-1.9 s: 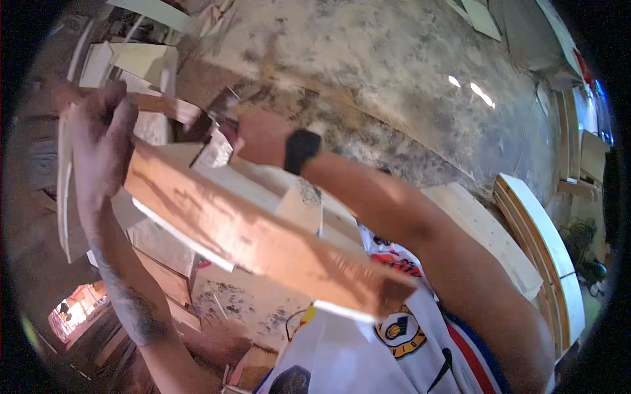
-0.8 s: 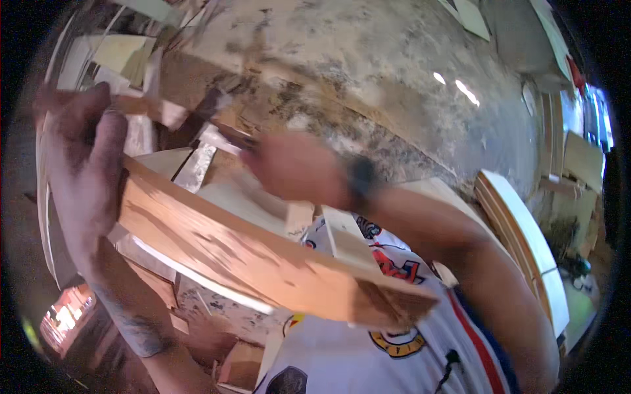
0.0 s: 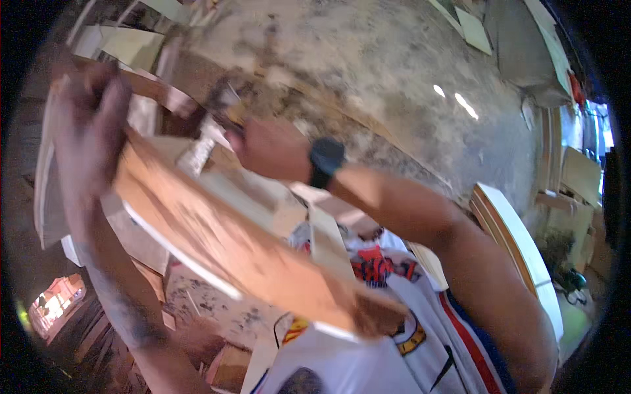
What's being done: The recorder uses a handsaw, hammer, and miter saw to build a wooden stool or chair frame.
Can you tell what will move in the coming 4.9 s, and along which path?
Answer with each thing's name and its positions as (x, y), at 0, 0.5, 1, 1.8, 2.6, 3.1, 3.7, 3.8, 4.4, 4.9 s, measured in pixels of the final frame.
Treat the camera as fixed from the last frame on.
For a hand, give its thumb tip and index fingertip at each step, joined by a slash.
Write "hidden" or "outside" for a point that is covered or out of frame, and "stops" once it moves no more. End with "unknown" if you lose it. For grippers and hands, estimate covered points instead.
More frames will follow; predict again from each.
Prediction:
curved wooden chair frame with plywood slats: (217, 207) (212, 199) (202, 187) (206, 175) (193, 187) (196, 179) (193, 176) (193, 183) (203, 181) (201, 181)
handsaw with wooden handle: (217, 116) (245, 135) (192, 102) (276, 141) (207, 106) (258, 132) (193, 97) (191, 102) (272, 143) (202, 96)
left hand: (118, 76)/(112, 93) (111, 82)/(107, 102) (115, 83)/(110, 103) (111, 73)/(106, 94) (102, 90)/(102, 102) (106, 83)/(106, 96) (107, 76)/(102, 93) (108, 76)/(104, 92) (117, 79)/(114, 90) (109, 73)/(106, 86)
right hand: (225, 131)/(249, 139) (276, 168)/(296, 168) (207, 111)/(227, 120) (327, 178)/(339, 178) (222, 123)/(238, 131) (308, 166)/(324, 166) (211, 112)/(227, 117) (205, 117)/(223, 118) (320, 185)/(330, 182) (219, 112)/(230, 116)

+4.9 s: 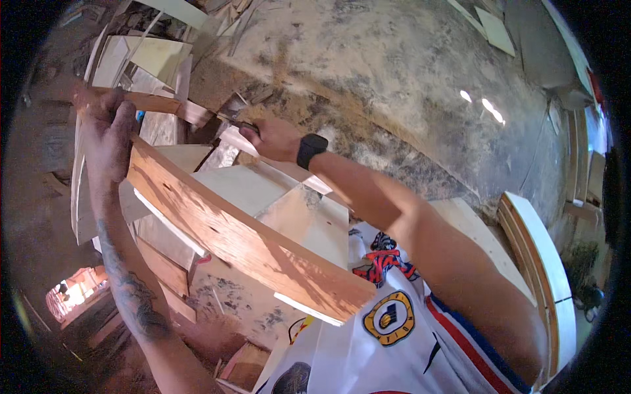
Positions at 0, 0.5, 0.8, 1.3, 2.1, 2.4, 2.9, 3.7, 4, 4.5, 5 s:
curved wooden chair frame with plywood slats: (219, 202) (224, 199) (228, 202) (223, 200) (216, 200) (212, 203) (212, 205) (206, 202) (198, 205) (199, 201) (209, 208)
handsaw with wooden handle: (222, 117) (223, 121) (309, 164) (304, 162) (230, 123) (226, 127) (280, 153) (219, 127) (266, 157) (274, 170) (232, 130)
left hand: (129, 108)/(127, 120) (136, 110)/(135, 123) (134, 108)/(133, 125) (134, 110)/(128, 127) (123, 112)/(126, 118) (121, 120)/(120, 131) (126, 121)/(126, 133) (116, 125)/(116, 136) (114, 129)/(114, 139) (124, 125)/(122, 138) (132, 113)/(129, 129)
right hand: (238, 133)/(249, 135) (245, 140)/(261, 139) (349, 198)/(359, 198) (356, 205)/(367, 205) (265, 127)/(282, 150) (261, 158)/(279, 156) (336, 189)/(346, 191) (243, 146)/(267, 155) (304, 183)/(318, 182) (320, 212)/(336, 207) (272, 162)/(286, 162)

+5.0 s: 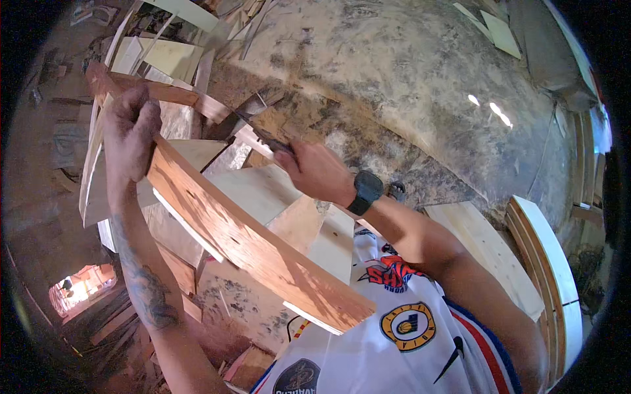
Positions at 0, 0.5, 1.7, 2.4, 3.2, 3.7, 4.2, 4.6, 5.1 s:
curved wooden chair frame with plywood slats: (225, 197) (242, 193) (221, 187) (198, 171) (173, 137) (140, 190) (157, 233) (158, 233) (164, 218)
handsaw with wooden handle: (248, 126) (247, 115) (382, 166) (371, 159) (418, 78) (277, 50) (215, 80) (209, 77) (221, 74)
left hand: (153, 100)/(150, 116) (157, 84)/(151, 100) (107, 103)/(109, 105) (121, 184)/(121, 176) (88, 159)/(62, 154) (83, 252)/(63, 259) (125, 293)/(111, 308) (132, 298)/(121, 311) (127, 281)/(116, 297)
right hand: (287, 158)/(300, 159) (263, 143)/(283, 150) (390, 208)/(401, 197) (389, 199)/(393, 188) (416, 110)/(421, 106) (281, 65)/(285, 58) (227, 92)/(234, 83) (219, 91)/(225, 83) (232, 89)/(234, 77)

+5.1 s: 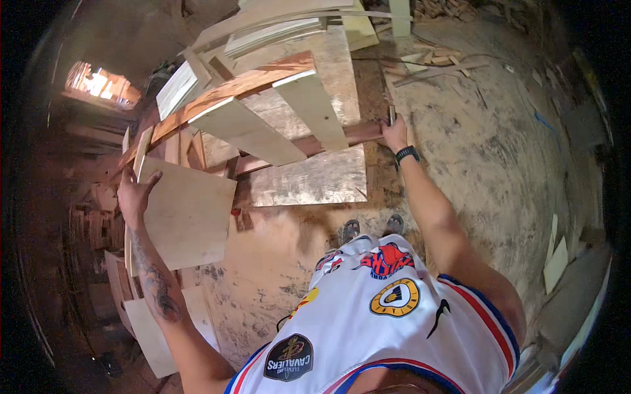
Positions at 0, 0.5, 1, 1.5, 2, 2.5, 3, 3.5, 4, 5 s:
curved wooden chair frame with plywood slats: (237, 153) (259, 140) (255, 136) (262, 134) (256, 134) (241, 139) (250, 127) (250, 134) (270, 137) (264, 126)
handsaw with wooden handle: (388, 100) (416, 95) (424, 118) (394, 184) (393, 186) (457, 154) (435, 142) (408, 157) (398, 187) (385, 158)
left hand: (158, 174)/(133, 170) (172, 160)/(145, 149) (310, 172)/(298, 149) (371, 146)/(359, 141) (370, 140)/(361, 136) (349, 135)/(332, 116) (353, 99)/(334, 58) (350, 89)/(331, 54) (351, 152)/(342, 139) (365, 142)/(347, 138)
right hand: (383, 121)/(393, 114) (412, 121)/(420, 119) (419, 136)/(425, 135) (391, 226)/(399, 227) (403, 233)/(400, 237) (435, 209)/(434, 218) (413, 206)/(417, 212) (407, 219)/(405, 223) (403, 225)/(400, 234) (387, 185)/(386, 197)

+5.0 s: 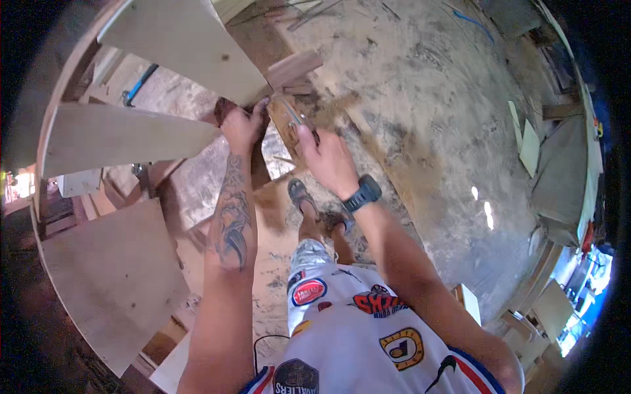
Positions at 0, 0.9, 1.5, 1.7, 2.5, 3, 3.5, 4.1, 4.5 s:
curved wooden chair frame with plywood slats: (133, 153) (130, 158) (131, 157) (126, 163) (133, 164) (130, 158) (124, 156) (129, 150) (124, 153)
handsaw with wooden handle: (286, 108) (278, 106) (273, 97) (332, 186) (277, 115) (276, 114) (266, 91) (268, 90) (300, 128)
right hand: (304, 140)/(312, 155) (299, 135)/(309, 148) (288, 127)/(302, 144) (350, 217)/(355, 224) (296, 142)/(311, 161) (301, 145)/(316, 165) (279, 110)/(293, 130) (290, 129)/(305, 138) (318, 159)/(331, 168)

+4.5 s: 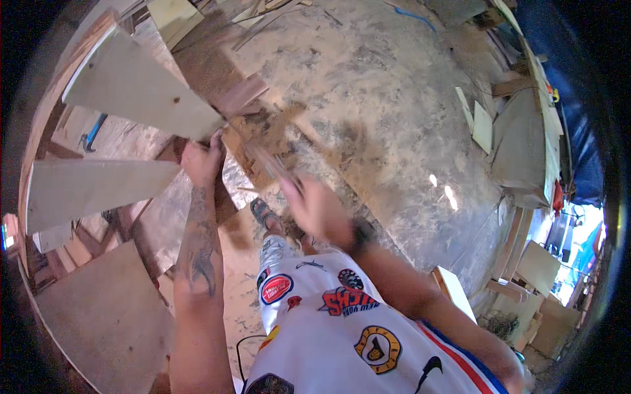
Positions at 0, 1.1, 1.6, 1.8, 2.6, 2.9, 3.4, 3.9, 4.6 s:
curved wooden chair frame with plywood slats: (104, 197) (97, 200) (96, 202) (99, 200) (98, 200) (101, 196) (99, 196) (101, 198) (99, 184)
handsaw with wooden handle: (261, 158) (224, 117) (220, 120) (233, 134) (292, 185) (246, 139) (259, 151) (264, 159) (240, 118)
right hand: (281, 184)/(293, 189) (241, 143)/(259, 158) (234, 135)/(250, 148) (255, 163)/(266, 164) (312, 210)/(322, 211) (267, 168)/(284, 176) (283, 180)/(303, 194) (290, 185)/(306, 194) (248, 144)/(274, 173)

